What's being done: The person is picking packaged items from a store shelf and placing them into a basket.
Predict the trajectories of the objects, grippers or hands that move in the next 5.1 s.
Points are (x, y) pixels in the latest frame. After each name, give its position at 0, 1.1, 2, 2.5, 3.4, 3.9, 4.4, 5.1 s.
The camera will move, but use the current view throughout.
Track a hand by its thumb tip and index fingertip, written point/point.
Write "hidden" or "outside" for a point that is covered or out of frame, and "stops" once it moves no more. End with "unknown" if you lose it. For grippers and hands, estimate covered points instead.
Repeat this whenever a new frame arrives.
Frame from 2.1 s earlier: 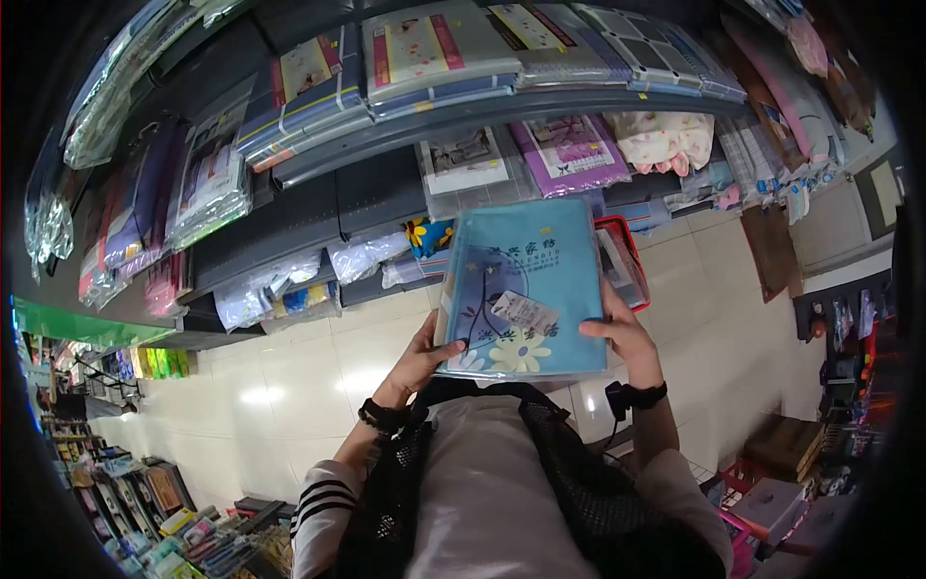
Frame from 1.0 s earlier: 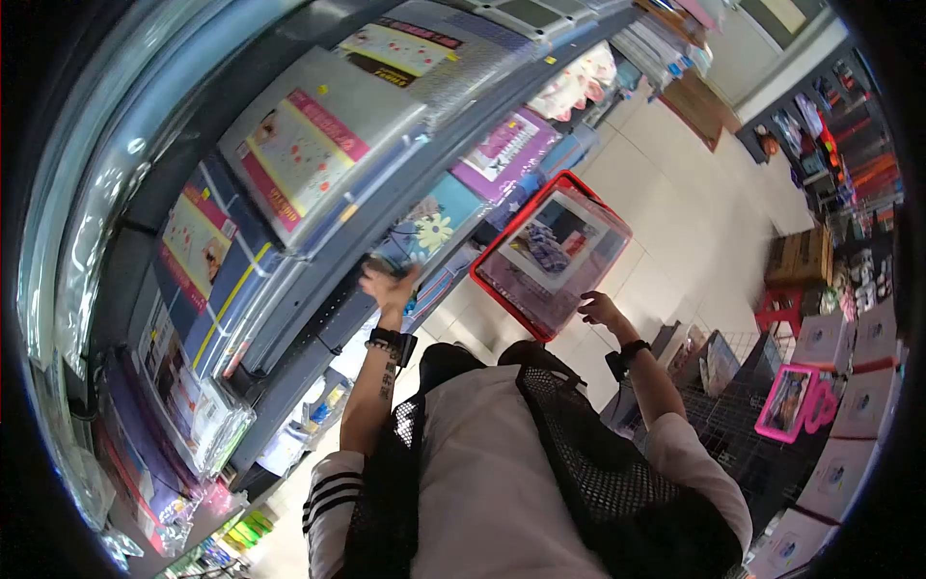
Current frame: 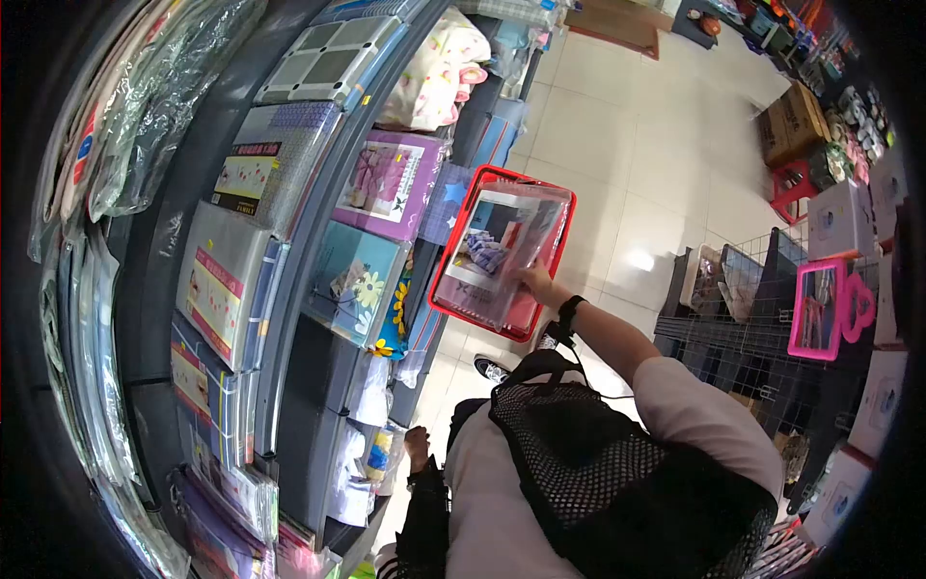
mauve bedding package with plaid photo: (501, 253) (368, 412) (334, 394) (335, 379) (327, 374) stops
coral pink bedding package: hidden (450, 292) (450, 292) (450, 292) (490, 262) (489, 257) (493, 244) (416, 364)
left hand: (422, 426)/(422, 426) (383, 473)/(364, 453) (338, 439)/(342, 431) (348, 390)/(348, 388) (413, 434)/(422, 426) (425, 443)/(429, 441) (421, 410)/(422, 405) (415, 424)/(406, 403)
right hand: (512, 266)/(515, 259) (369, 374)/(358, 363) (389, 354)/(384, 344) (536, 317)/(533, 312) (533, 292)/(537, 288) (515, 279)/(520, 278) (506, 250)/(505, 239) (442, 339)/(426, 321)

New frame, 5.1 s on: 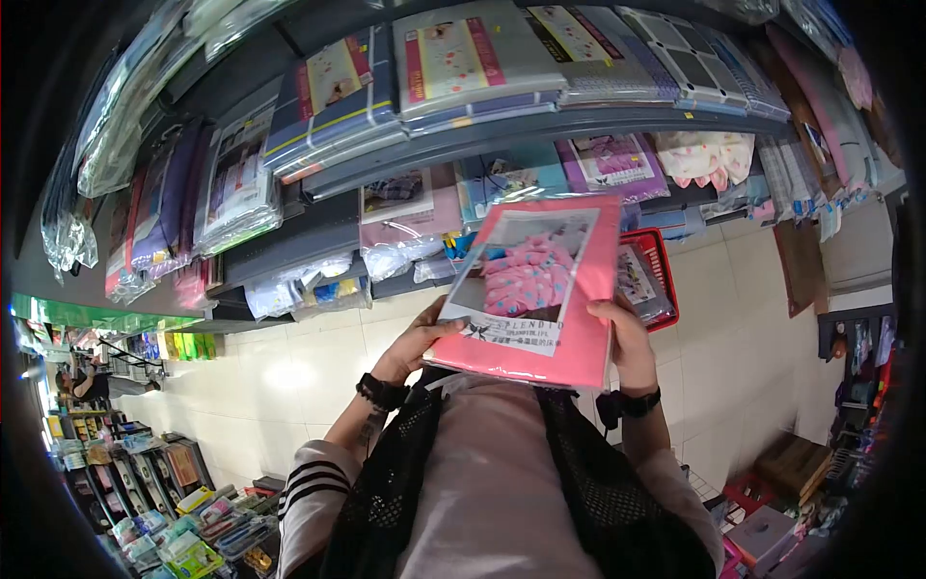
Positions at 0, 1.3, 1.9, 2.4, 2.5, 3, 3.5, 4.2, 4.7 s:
coral pink bedding package: (530, 289) (405, 210) stops
gray quilt cover package with orange and blue label: (638, 282) (638, 282) (611, 295) (607, 297) (607, 297) (613, 293) (620, 292) stops
left hand: (467, 322)/(469, 298) (368, 239)/(361, 231) (373, 244)/(352, 219) (379, 340)/(373, 342) (386, 347)/(385, 354) (388, 373)/(389, 380) (373, 367)/(372, 377) (368, 373)/(367, 381) (372, 376)/(374, 379)
right hand: (599, 305)/(592, 280) (446, 227)/(452, 218) (590, 316)/(600, 311) (595, 321)/(600, 323) (592, 319)/(597, 318) (581, 299)/(578, 302) (583, 313)/(587, 318) (589, 320)/(589, 320) (590, 317)/(588, 319)

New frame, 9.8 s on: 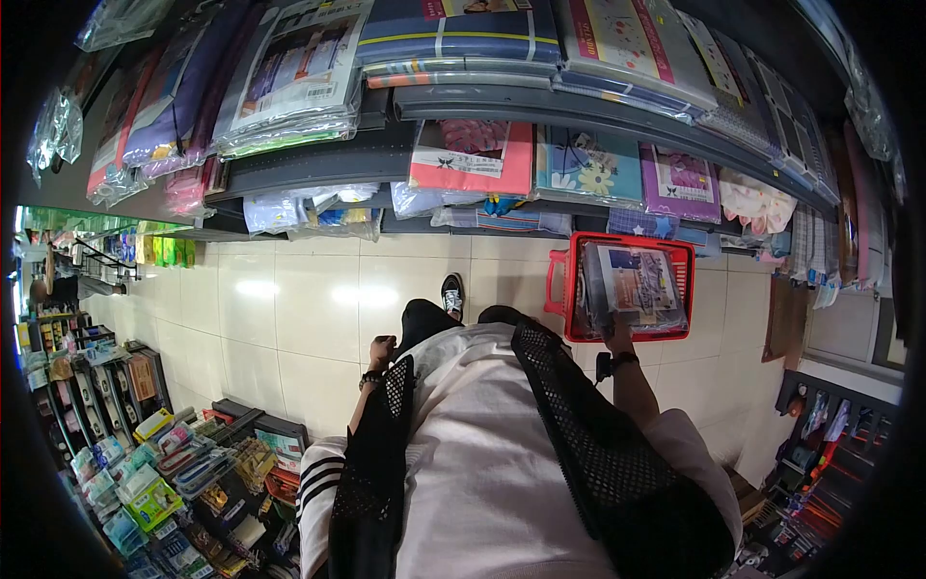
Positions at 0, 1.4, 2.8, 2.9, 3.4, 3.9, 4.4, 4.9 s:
gray quilt cover package with orange and blue label: (634, 287) (632, 287) (634, 286) (634, 287) (634, 286) (659, 297) (649, 289) (534, 244)
left hand: (394, 334)/(395, 335) (395, 332)/(395, 334) (394, 335)/(395, 340) (394, 335)/(396, 340) (390, 331)/(391, 330) (442, 273)/(449, 269) (560, 266)/(559, 275) (485, 236)/(487, 220)
right hand: (617, 307)/(612, 310) (608, 311)/(606, 314) (616, 307)/(612, 310) (616, 307)/(613, 310) (619, 313)/(629, 302) (695, 331)/(693, 317) (698, 322)/(695, 299) (604, 249)/(598, 234)

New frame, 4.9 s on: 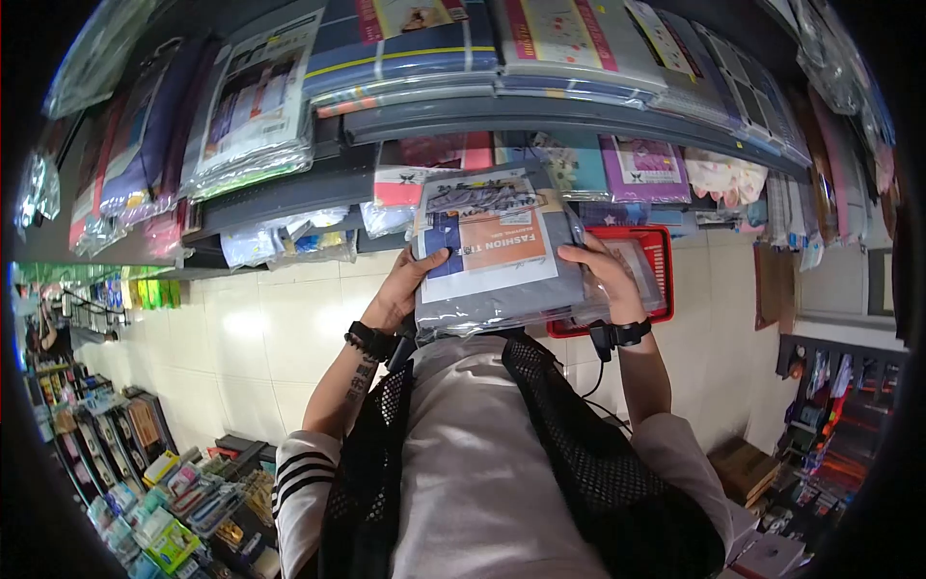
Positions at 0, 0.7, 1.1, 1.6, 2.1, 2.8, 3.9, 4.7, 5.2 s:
gray quilt cover package with orange and blue label: (496, 249) (426, 193) (435, 198) (449, 192) (457, 191) (481, 199) (422, 171) (432, 165) (432, 165)
gray bedding package with brown photo: (637, 275) (637, 275) (637, 275) (637, 275) (637, 275) (637, 275) (637, 275) (618, 260) (633, 275)
left hand: (447, 248)/(448, 232) (415, 205)/(434, 195) (377, 221)/(407, 226) (372, 230)/(373, 236) (459, 240)/(471, 249) (408, 224)/(422, 231) (390, 189)/(375, 180) (373, 209)/(362, 212) (377, 281)/(369, 291)
right hand: (566, 246)/(559, 231) (518, 204)/(500, 205) (488, 222)/(505, 193) (528, 187)/(523, 165) (496, 212)/(490, 211) (532, 215)/(527, 213) (469, 191)/(488, 157) (563, 293)/(569, 289) (598, 308)/(600, 311)

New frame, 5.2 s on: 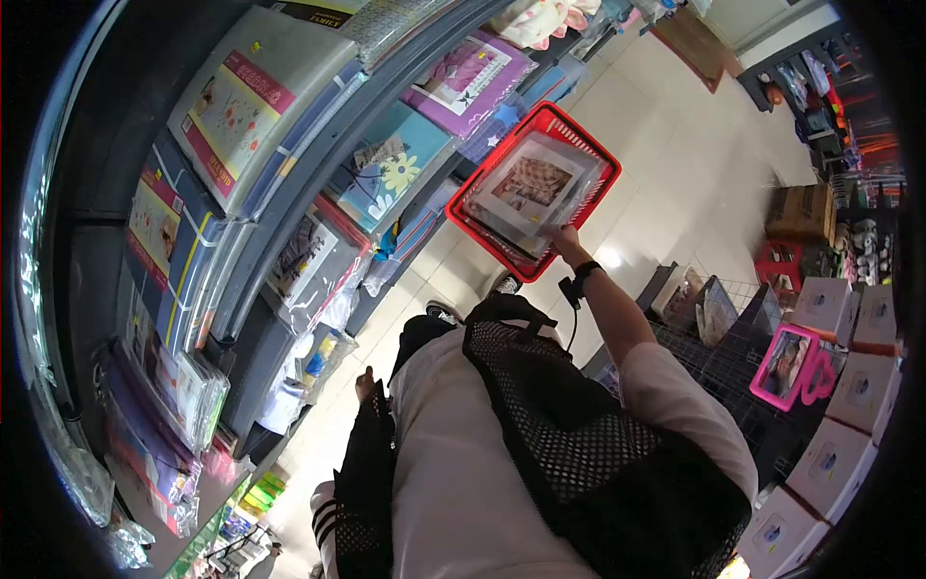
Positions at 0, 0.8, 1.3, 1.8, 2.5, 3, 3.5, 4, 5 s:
gray bedding package with brown photo: (534, 190) (545, 179) (481, 400) (400, 570) (343, 544) (244, 489) (230, 456) (232, 424) (229, 418)
left hand: (371, 363)/(373, 374) (415, 397)/(415, 395) (415, 407)/(401, 397) (417, 472)/(400, 467) (339, 519)/(340, 515) (264, 474)/(255, 463) (250, 422)/(237, 409) (254, 385)/(248, 376) (258, 387)/(260, 385)
right hand: (543, 229)/(548, 228) (541, 199)/(542, 188) (519, 297)/(502, 273) (416, 448)/(408, 451) (405, 364)/(391, 353) (429, 315)/(419, 302) (401, 336)/(397, 320) (351, 369)/(352, 350) (303, 339)/(305, 338)

